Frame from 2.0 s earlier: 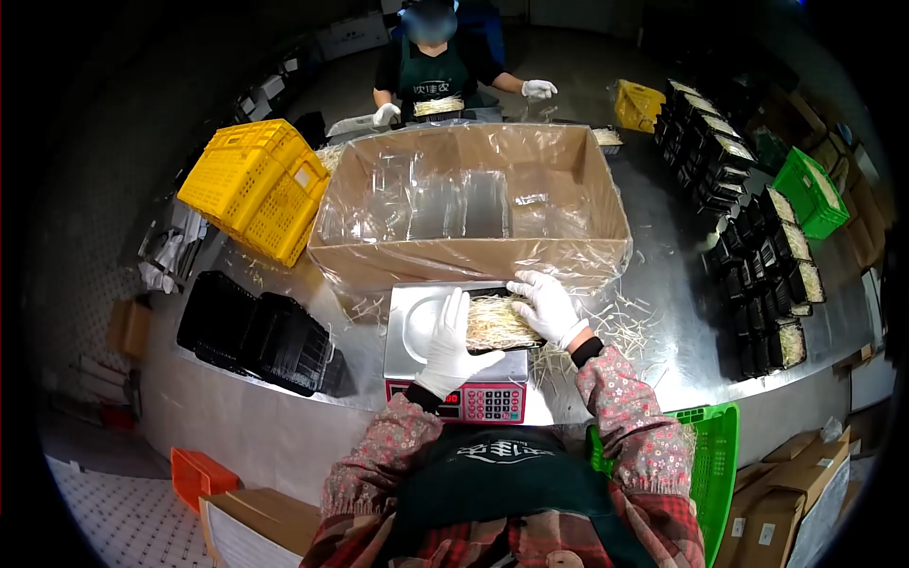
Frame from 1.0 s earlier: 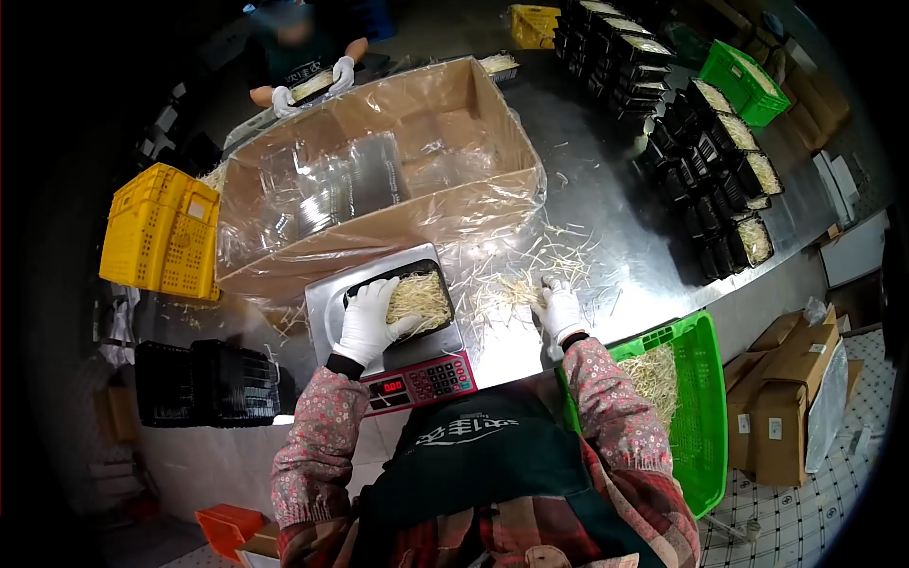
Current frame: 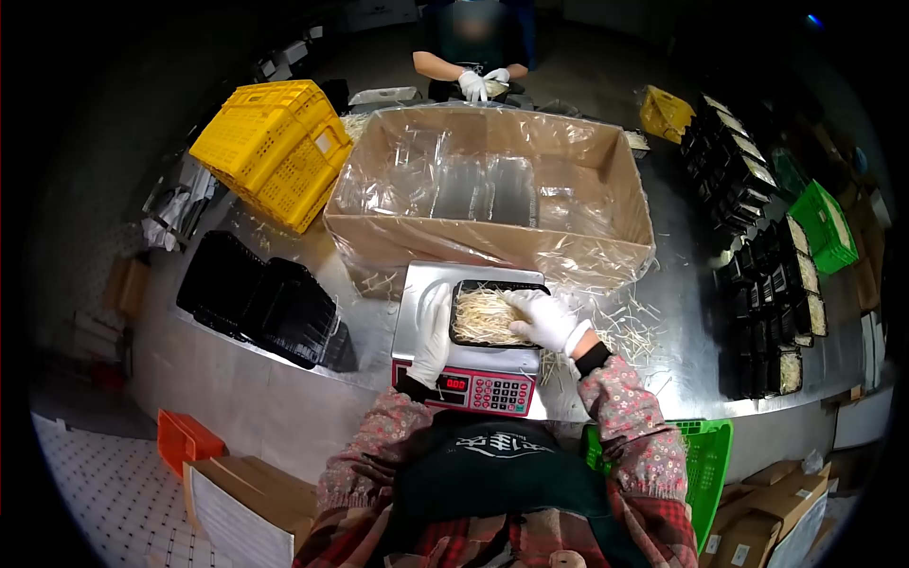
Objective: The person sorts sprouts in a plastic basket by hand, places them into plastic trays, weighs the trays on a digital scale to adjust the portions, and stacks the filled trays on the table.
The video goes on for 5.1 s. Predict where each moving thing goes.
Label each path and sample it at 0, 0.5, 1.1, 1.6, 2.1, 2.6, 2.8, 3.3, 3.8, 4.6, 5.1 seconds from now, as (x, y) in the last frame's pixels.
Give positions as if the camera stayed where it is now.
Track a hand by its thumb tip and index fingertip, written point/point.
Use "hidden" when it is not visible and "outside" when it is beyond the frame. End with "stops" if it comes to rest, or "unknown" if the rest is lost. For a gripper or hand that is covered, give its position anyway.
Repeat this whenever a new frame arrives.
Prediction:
black plastic tray: (498, 314) (504, 310) (499, 313) (499, 313) (501, 315) (500, 321) (500, 320) (500, 312) (502, 314) (724, 390) (802, 368)
left hand: (442, 306)/(444, 287) (513, 317)/(515, 300) (417, 271)/(424, 255) (448, 278)/(449, 256) (464, 281)/(462, 272) (461, 295)/(463, 287) (456, 326)/(452, 325) (465, 338)/(469, 348) (475, 349)/(481, 348) (585, 374)/(596, 364) (517, 316)/(520, 302)
right hand: (517, 324)/(511, 293) (500, 322)/(517, 290) (619, 209)/(618, 204) (565, 328)/(568, 258) (541, 290)/(545, 281) (535, 289)/(535, 295) (544, 329)/(551, 333) (543, 309)/(554, 317) (514, 291)/(516, 281) (737, 417)/(733, 415) (804, 382)/(798, 384)

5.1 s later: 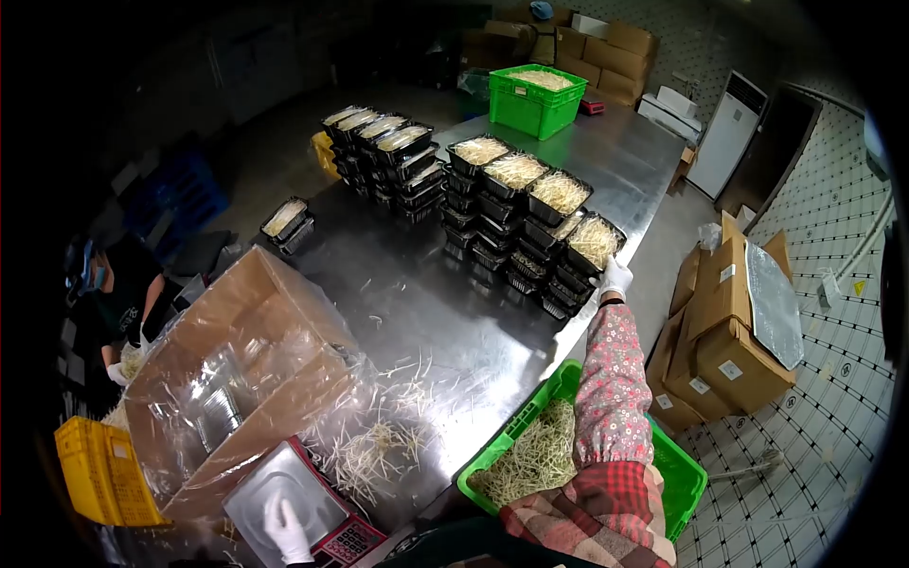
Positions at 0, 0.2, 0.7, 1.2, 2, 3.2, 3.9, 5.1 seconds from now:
black plastic tray: hidden hidden hidden outside (408, 420) stops
left hand: (282, 504)/(274, 492) (210, 539)/(179, 548) outside outside (410, 461)/(421, 456) (602, 472)/(594, 467) (539, 457)/(529, 434) (523, 446)/(514, 437)
right hand: (608, 251)/(605, 258) (620, 275)/(609, 278) (460, 478)/(460, 455) (439, 501)/(442, 484) (439, 529)/(439, 511) (604, 483)/(605, 469) (600, 475)/(603, 471) (593, 463)/(614, 459)

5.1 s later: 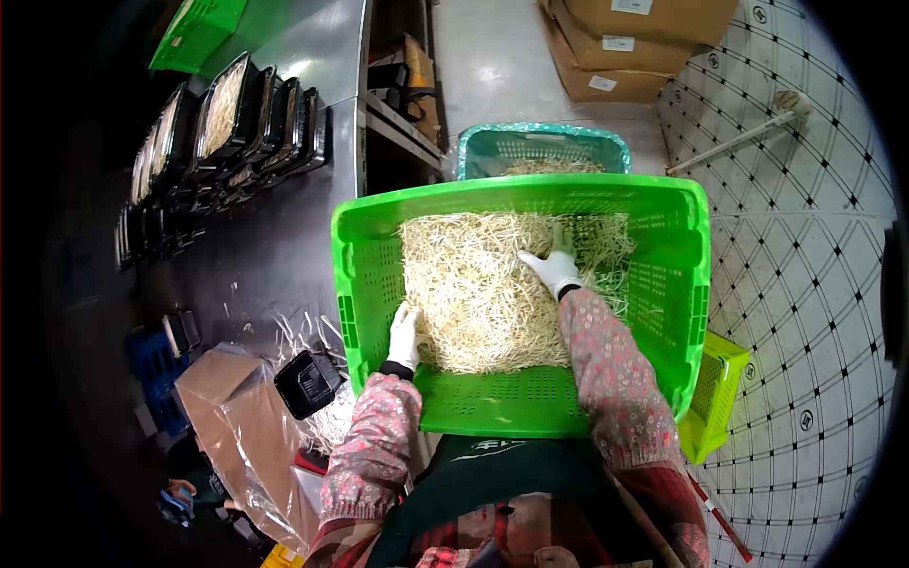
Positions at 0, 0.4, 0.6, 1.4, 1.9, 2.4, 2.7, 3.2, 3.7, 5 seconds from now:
handful of bean sprouts: hidden hidden hidden hidden hidden hidden hidden hidden (494, 269) (506, 319)
left hand: (415, 310)/(409, 300) (416, 311)/(408, 303) (414, 310)/(408, 302) (459, 300)/(448, 292) (439, 297)/(441, 288) (430, 314)/(400, 292) (446, 268)/(428, 248) (472, 351)/(461, 303) (452, 340)/(474, 309) (290, 422)/(287, 413)
right hand: (519, 255)/(552, 224) (561, 250)/(566, 231) (560, 256)/(561, 230) (471, 316)/(491, 289) (502, 293)/(515, 273) (482, 251)/(489, 223) (456, 263)/(464, 233) (512, 337)/(493, 299) (508, 293)/(508, 256) (496, 324)/(489, 291)

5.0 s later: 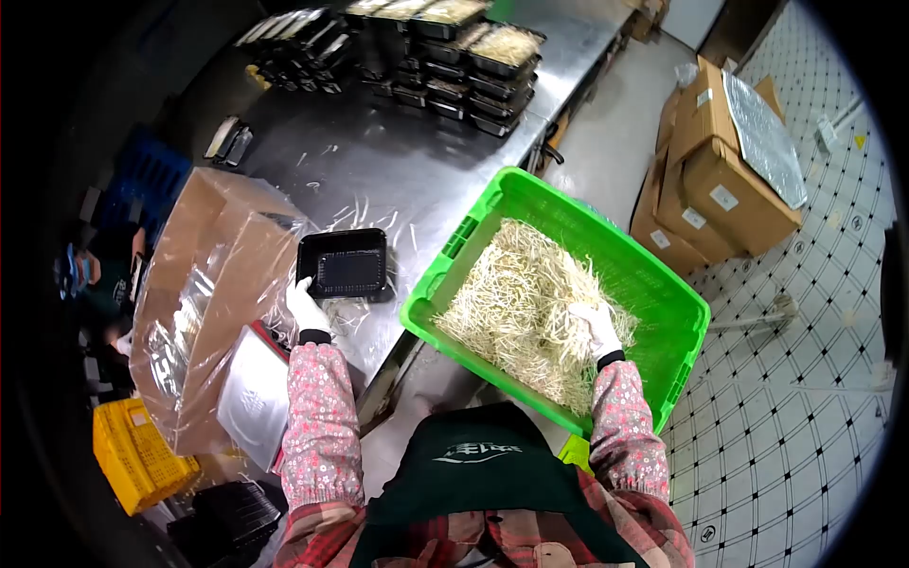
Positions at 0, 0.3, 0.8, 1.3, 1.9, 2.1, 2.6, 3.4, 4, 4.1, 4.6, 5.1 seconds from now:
black plastic tray: (342, 264) (301, 296) (247, 387) (249, 386) (243, 389) (242, 390) (249, 384) (247, 388) (233, 388) (242, 380) stops
handful of bean sprouts: (572, 312) (399, 288) (226, 408) (232, 392) (212, 412) (212, 412) (226, 409) (237, 394) (240, 383) stops
left hand: (307, 279)/(308, 271) (258, 312)/(243, 296) (223, 412)/(202, 411) (233, 406)/(218, 390) (237, 421)/(203, 410) (244, 429)/(202, 416) (245, 418)/(208, 389) (232, 387)/(222, 377) (211, 363)/(205, 348) (231, 355)/(228, 333) (534, 364)/(529, 343) (537, 373)/(521, 364)
right hand: (570, 309)/(571, 289) (417, 331)/(404, 272) (239, 409)/(210, 401) (250, 376)/(227, 361) (189, 384)/(189, 376) (221, 393)/(208, 378) (233, 402)/(220, 389) (221, 368)/(220, 367) (272, 384)/(259, 365) (309, 390)/(295, 368) (582, 367)/(602, 356) (552, 393)/(569, 381)

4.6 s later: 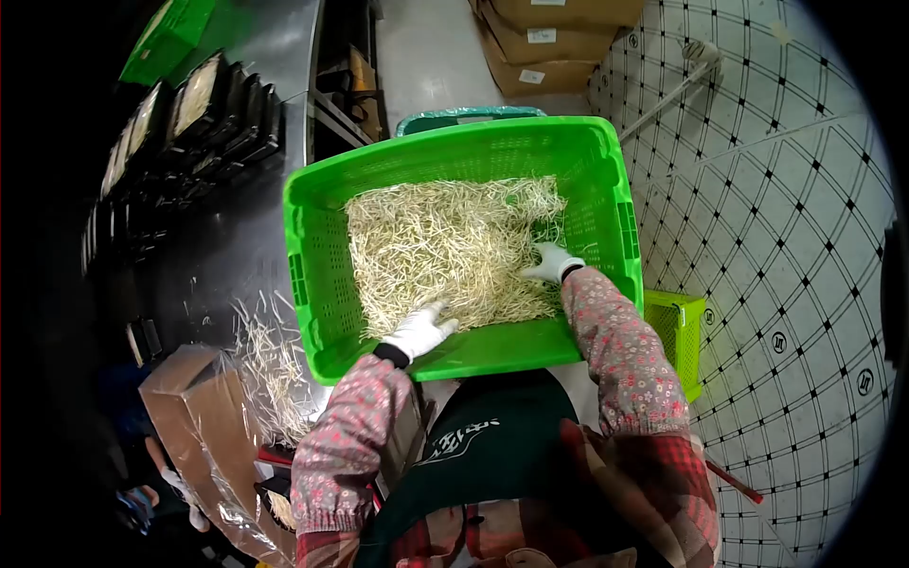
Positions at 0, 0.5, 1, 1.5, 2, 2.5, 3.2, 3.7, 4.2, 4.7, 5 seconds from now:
left hand: (453, 325)/(441, 303) (480, 314)/(465, 313) (442, 285)/(460, 300) (373, 277)/(379, 279) (381, 289)/(379, 286) (386, 266)/(389, 262) (390, 262)/(395, 260) (368, 225)/(349, 201) (413, 328)/(400, 271) (382, 303)/(396, 268) (395, 300)/(378, 263)
right hand: (519, 276)/(536, 244) (512, 318)/(525, 289) (511, 302)/(504, 297) (478, 251)/(521, 252) (485, 242)/(491, 228) (402, 268)/(409, 247) (414, 261)/(423, 240) (403, 196)/(406, 178) (445, 299)/(423, 258) (451, 227)/(449, 208) (432, 242)/(446, 202)

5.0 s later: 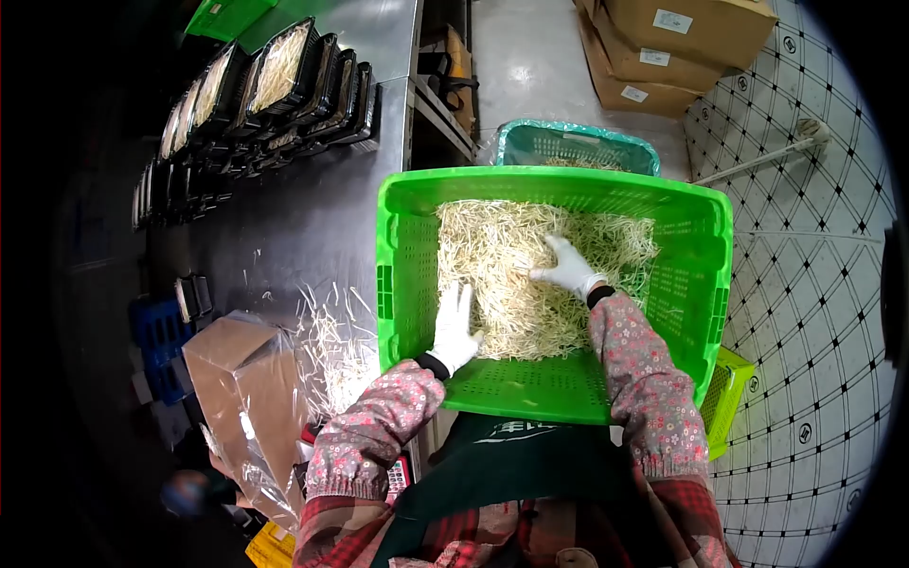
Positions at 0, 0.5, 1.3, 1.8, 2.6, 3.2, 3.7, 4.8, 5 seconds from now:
black plastic tray: hidden hidden hidden outside (258, 521) (302, 403) (230, 451) (313, 374) (299, 389)
handful of bean sprouts: hidden hidden (548, 263) (382, 355) (302, 380) (278, 428) (225, 453) (307, 378) (297, 393)
left hand: (480, 325)/(470, 285) (512, 321)/(511, 312) (323, 502)/(320, 482) outside (288, 540)/(279, 535) (321, 423)/(315, 413) (254, 471)/(241, 459) (321, 399)/(302, 391) (308, 411)/(287, 404)
right hand: (529, 274)/(547, 232) (512, 324)/(514, 281) (551, 277)/(540, 267) (384, 364)/(372, 342) (302, 388)/(291, 363) (263, 411)/(248, 391) (312, 374)/(293, 360) (329, 391)/(307, 381) (289, 373)/(276, 365)

